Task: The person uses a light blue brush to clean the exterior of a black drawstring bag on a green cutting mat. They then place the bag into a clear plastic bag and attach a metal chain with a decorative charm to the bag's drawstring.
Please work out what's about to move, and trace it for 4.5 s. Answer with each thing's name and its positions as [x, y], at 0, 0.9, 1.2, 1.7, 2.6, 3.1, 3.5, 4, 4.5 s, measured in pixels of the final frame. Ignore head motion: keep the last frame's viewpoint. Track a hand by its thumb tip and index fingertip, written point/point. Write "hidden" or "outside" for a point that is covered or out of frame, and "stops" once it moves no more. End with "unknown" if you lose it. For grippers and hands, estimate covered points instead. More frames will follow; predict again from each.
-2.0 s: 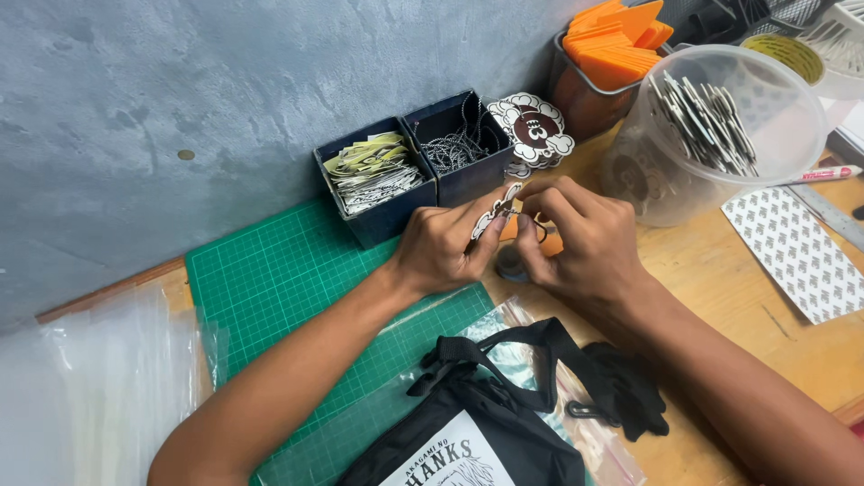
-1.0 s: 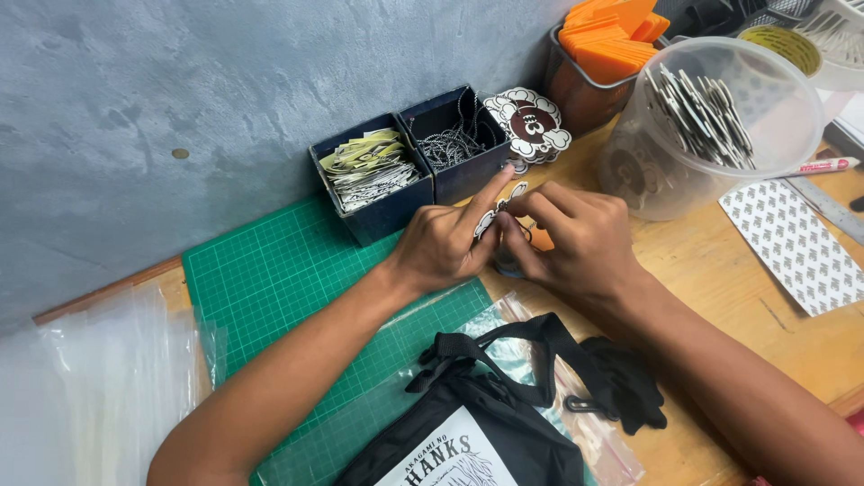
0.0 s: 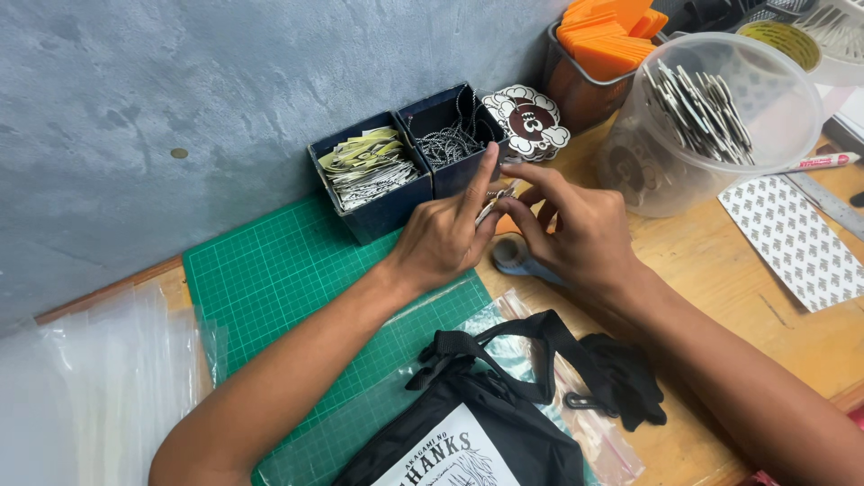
metal ball chain: [505, 194] [504, 189] [504, 199] [507, 194] [493, 204] [490, 201] [492, 198] [489, 204] [505, 191]
left hand: [496, 210]/[494, 148] [490, 201]/[490, 146] [492, 209]/[494, 148] [477, 201]/[491, 144] [485, 195]/[505, 171] [489, 195]/[500, 172] [488, 193]/[503, 172] [490, 198]/[504, 173] [486, 193]/[495, 174]
right hand: [516, 196]/[507, 172] [504, 200]/[500, 171] [500, 215]/[490, 171] [519, 186]/[502, 185] [504, 220]/[506, 217] [486, 243]/[492, 225] [485, 231]/[506, 185] [493, 213]/[493, 195] [523, 191]/[525, 191]

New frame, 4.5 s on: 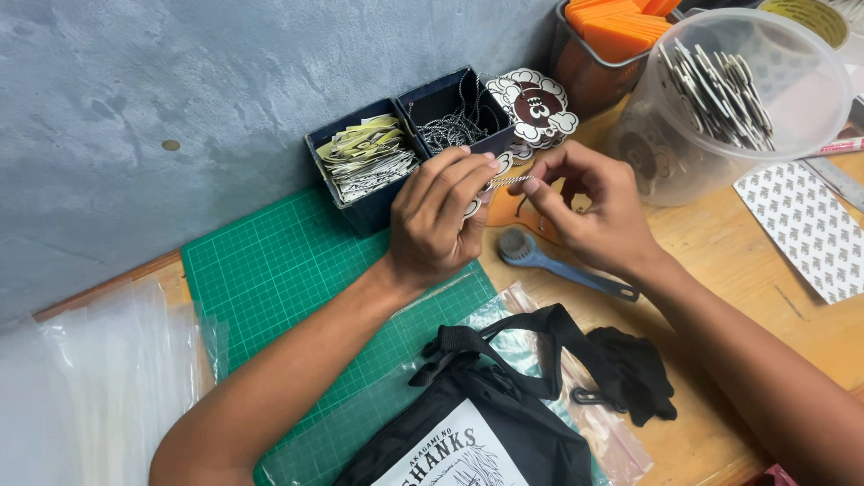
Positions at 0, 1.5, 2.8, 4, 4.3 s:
skull-and-crossbones charm tag: [491, 181] [499, 194] [498, 194] [488, 198] [488, 190]
metal ball chain: [510, 181] [528, 160] [539, 154] [513, 191] [520, 184]
right hand: [529, 182]/[531, 181] [550, 146]/[550, 143] [568, 138]/[573, 132] [520, 221]/[512, 173] [547, 198]/[531, 154]

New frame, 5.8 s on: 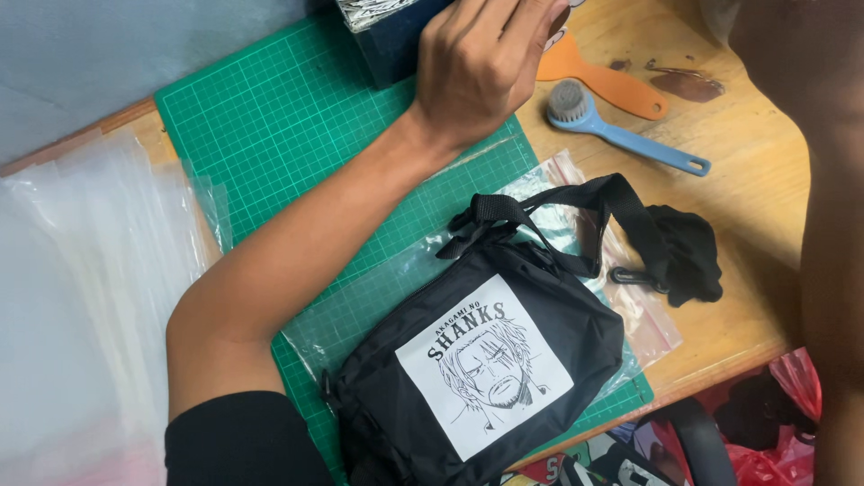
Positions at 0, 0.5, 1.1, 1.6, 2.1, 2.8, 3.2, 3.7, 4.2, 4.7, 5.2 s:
skull-and-crossbones charm tag: [560, 27] [596, 25] outside [782, 300] [741, 246] [718, 266] [715, 270] [560, 412] [557, 395] stops
black bag with Shanks print: [479, 364] [479, 364] [479, 364] [492, 349] [497, 348] [500, 352] [499, 351] [490, 356] [482, 354] stops
black shoulder strap with clips: [564, 197] [564, 197] [564, 197] [569, 158] [563, 117] stops
left hand: [557, 3]/[547, 7] [571, 25]/[572, 24] [613, 239]/[686, 135] [532, 157]/[538, 142] [532, 224]/[511, 200] [504, 274]/[529, 221] [531, 277]/[550, 260] [526, 248]/[552, 257] [533, 254]/[549, 262] [539, 275]/[550, 257] [540, 277]/[549, 258]

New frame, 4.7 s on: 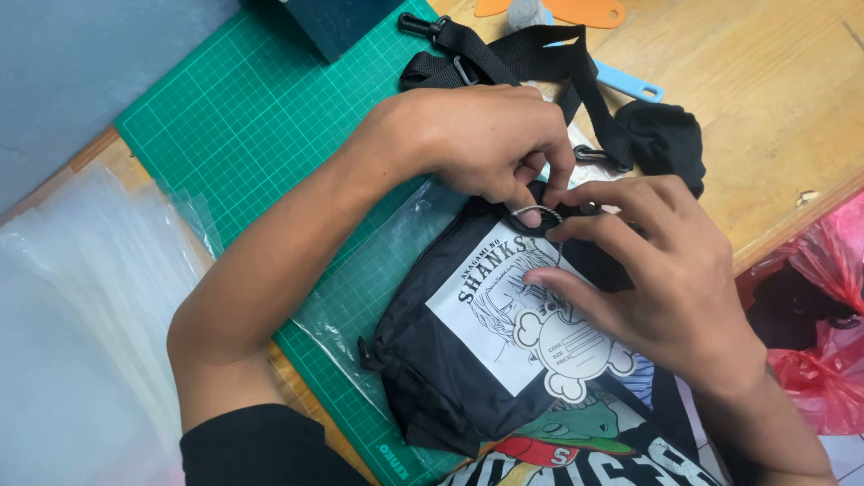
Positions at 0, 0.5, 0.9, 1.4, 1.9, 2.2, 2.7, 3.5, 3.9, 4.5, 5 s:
skull-and-crossbones charm tag: [574, 346] [572, 343] [573, 339] [577, 332] [567, 344] [552, 349] [559, 312] [534, 298] [532, 271] [523, 276] [527, 267]
metal ball chain: [539, 209] [538, 214] [540, 211] [509, 225] [490, 222] [491, 229] [523, 228] [531, 197] [488, 204] [491, 211] [505, 220]
black bag with Shanks print: [493, 321] [493, 321] [494, 316] [494, 314] [500, 317] [496, 316] [520, 325] stops
left hand: [532, 227]/[540, 207] [534, 229]/[539, 208] [545, 229]/[539, 211] [542, 225]/[541, 215] [552, 201]/[545, 196] [544, 164]/[547, 153] [521, 218]/[510, 153] [514, 206]/[550, 213] [483, 203]/[511, 255] [478, 210]/[508, 262] [497, 230]/[543, 189]
right hand: [527, 275]/[560, 226] [557, 236]/[572, 236] [577, 234]/[582, 233] [576, 224]/[559, 233] [508, 252]/[509, 217] [512, 248]/[509, 222] [532, 231]/[530, 232] [545, 202]/[546, 171] [484, 300]/[546, 164] [483, 268]/[507, 230] [505, 243]/[515, 238]

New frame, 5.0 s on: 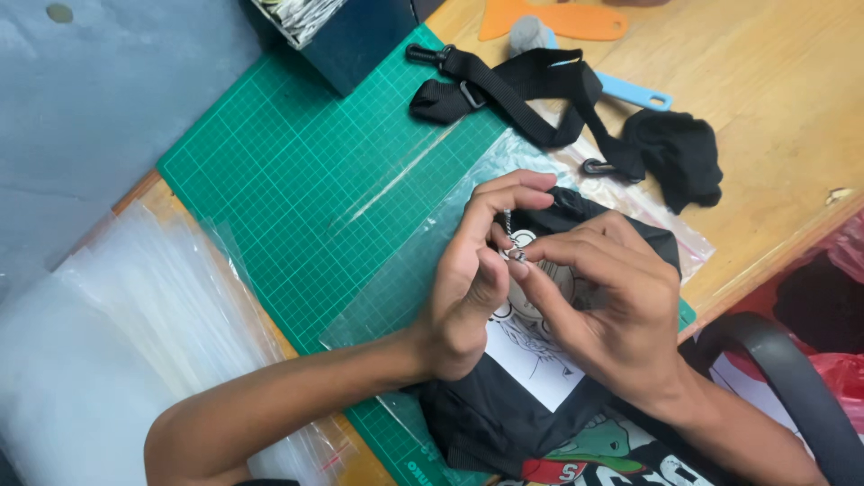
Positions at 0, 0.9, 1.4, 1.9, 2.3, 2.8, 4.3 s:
skull-and-crossbones charm tag: [537, 286] [540, 289] [541, 304] [543, 319] [556, 315] [561, 304] [583, 278]
metal ball chain: [513, 242] [522, 232] [515, 213] [521, 250] [531, 245] [550, 250] [576, 219]
left hand: [499, 258]/[549, 209] [523, 211]/[548, 208] [527, 214]/[546, 202] [525, 209]/[543, 191] [518, 202]/[537, 180] [553, 249]/[578, 231] [556, 237]/[565, 194]
right hand: [516, 262]/[526, 257] [511, 281]/[528, 231] [515, 289]/[544, 237] [529, 260]/[536, 254] [547, 263]/[551, 260] [558, 248]/[554, 246] [600, 213]/[600, 203]

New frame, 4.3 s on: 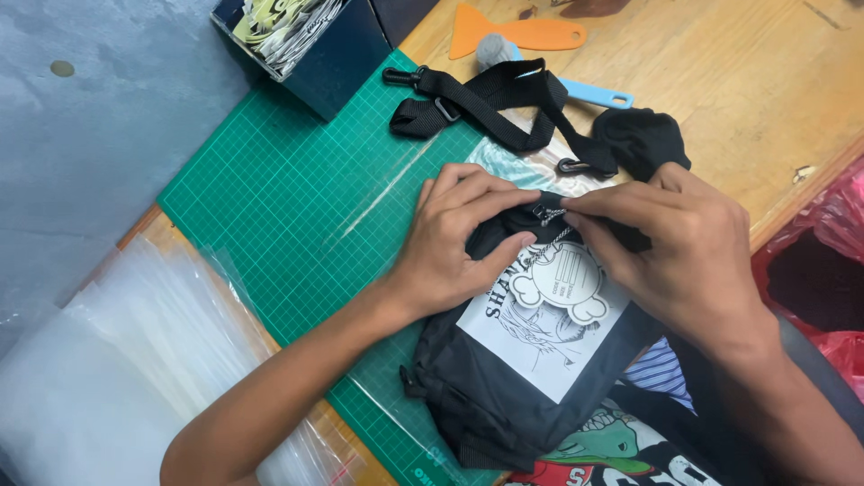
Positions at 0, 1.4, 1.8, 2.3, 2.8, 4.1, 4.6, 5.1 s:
metal ball chain: [551, 220] [540, 227] [554, 241] [553, 232] [551, 227] [557, 235] stops
left hand: [533, 238]/[538, 197] [546, 235]/[540, 219] [547, 236]/[543, 221] [548, 228]/[550, 217] [565, 252]/[559, 220] [552, 243]/[554, 226] [551, 231]/[552, 221] [560, 242]/[553, 220]
right hand: [573, 212]/[571, 203] [555, 224]/[567, 220] [562, 246]/[575, 235] [571, 228]/[578, 224] [567, 198]/[567, 194] [548, 199]/[536, 151] [586, 231]/[591, 222] [579, 229]/[580, 229]

